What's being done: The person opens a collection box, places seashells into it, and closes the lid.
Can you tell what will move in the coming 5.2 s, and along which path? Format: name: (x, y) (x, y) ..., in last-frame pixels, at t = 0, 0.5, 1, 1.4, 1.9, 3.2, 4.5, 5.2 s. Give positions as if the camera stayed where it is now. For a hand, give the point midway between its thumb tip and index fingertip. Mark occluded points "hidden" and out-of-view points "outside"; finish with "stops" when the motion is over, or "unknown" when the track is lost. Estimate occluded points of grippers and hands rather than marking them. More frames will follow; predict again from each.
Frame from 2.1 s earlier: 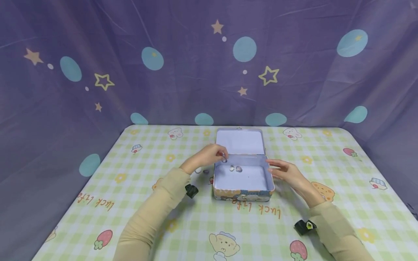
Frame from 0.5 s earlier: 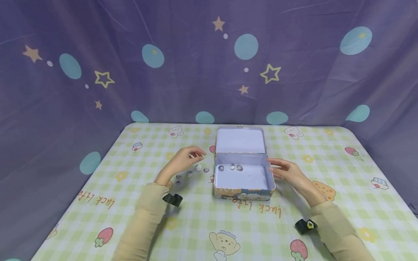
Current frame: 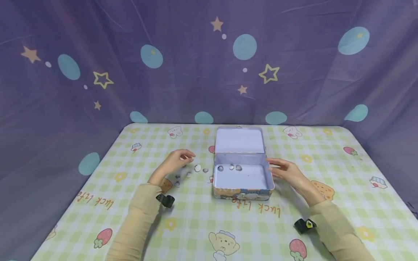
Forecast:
white and grey seashell: (184, 166) (184, 166) (184, 166) (184, 165) (184, 165) (184, 166) (201, 148) (215, 143)
left hand: (189, 158) (184, 159) (181, 161) (180, 163) (180, 163) (180, 164) (197, 146) (211, 142)

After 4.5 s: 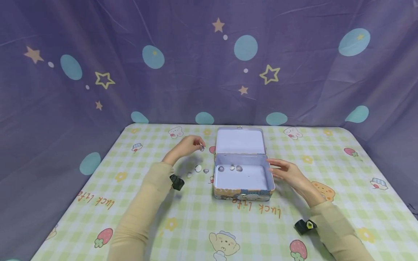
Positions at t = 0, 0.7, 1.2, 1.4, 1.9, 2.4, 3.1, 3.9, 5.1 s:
white and grey seashell: (202, 149) (216, 143) (231, 145) (237, 146) (245, 150) (250, 154) (252, 158) (247, 170) (247, 170)
left hand: (198, 147) (212, 142) (229, 143) (234, 145) (243, 149) (247, 154) (249, 157) (238, 153) (196, 163)

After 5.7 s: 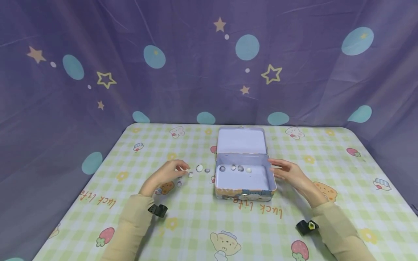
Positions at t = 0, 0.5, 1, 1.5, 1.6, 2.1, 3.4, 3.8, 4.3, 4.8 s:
small grey seashell: (180, 176) (180, 176) (180, 176) (180, 176) (180, 176) (180, 176) (195, 167) (203, 164) (214, 163) (222, 167)
left hand: (183, 170) (177, 173) (176, 175) (177, 176) (177, 176) (176, 177) (189, 166) (198, 164) (209, 163) (215, 166)

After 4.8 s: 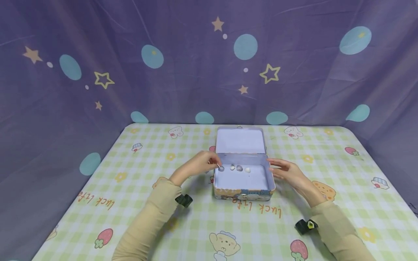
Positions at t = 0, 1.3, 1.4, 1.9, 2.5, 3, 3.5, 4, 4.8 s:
small grey seashell: (221, 167) (242, 173) stops
left hand: (214, 166) (197, 171) (195, 172) (184, 179) (177, 181) (176, 182) stops

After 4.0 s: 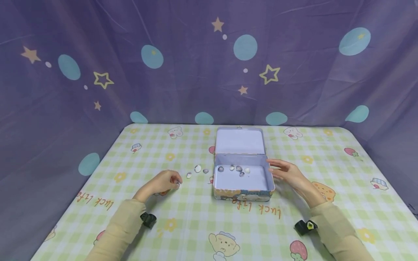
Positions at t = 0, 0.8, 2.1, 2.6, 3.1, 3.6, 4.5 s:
small lavender-grey seashell: (178, 185) (179, 185) (190, 172) (198, 167) (207, 162) (216, 162) (226, 168)
left hand: (175, 185) (175, 185) (186, 173) (194, 168) (203, 163) (213, 163) (222, 168)

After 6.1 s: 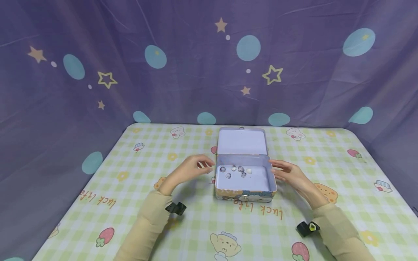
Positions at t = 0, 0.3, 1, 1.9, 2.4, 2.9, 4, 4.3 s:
left hand: (209, 167) (203, 167) (193, 169) (188, 173) (189, 175) (188, 175) (189, 174) (191, 170)

